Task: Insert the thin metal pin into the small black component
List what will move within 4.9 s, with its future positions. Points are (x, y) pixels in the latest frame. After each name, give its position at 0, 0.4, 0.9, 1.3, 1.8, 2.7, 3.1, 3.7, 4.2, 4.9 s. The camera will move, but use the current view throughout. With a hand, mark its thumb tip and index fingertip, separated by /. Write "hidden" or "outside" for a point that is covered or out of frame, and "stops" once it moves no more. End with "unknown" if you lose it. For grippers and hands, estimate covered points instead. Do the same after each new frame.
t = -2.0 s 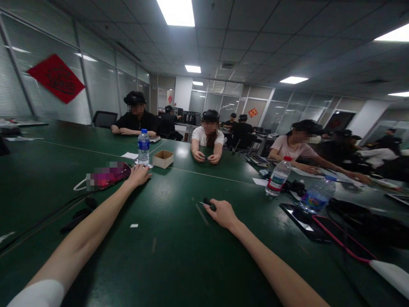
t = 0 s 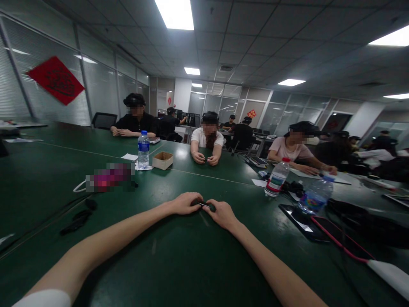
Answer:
small black component: (206, 204) (205, 203) (202, 203) (199, 203) (198, 202) (192, 192) (193, 194) stops
left hand: (200, 206)/(203, 202) (202, 207)/(204, 202) (202, 207)/(205, 202) (201, 208)/(202, 204) (201, 207)/(202, 203) (193, 189)/(194, 191) (196, 191)/(198, 192) stops

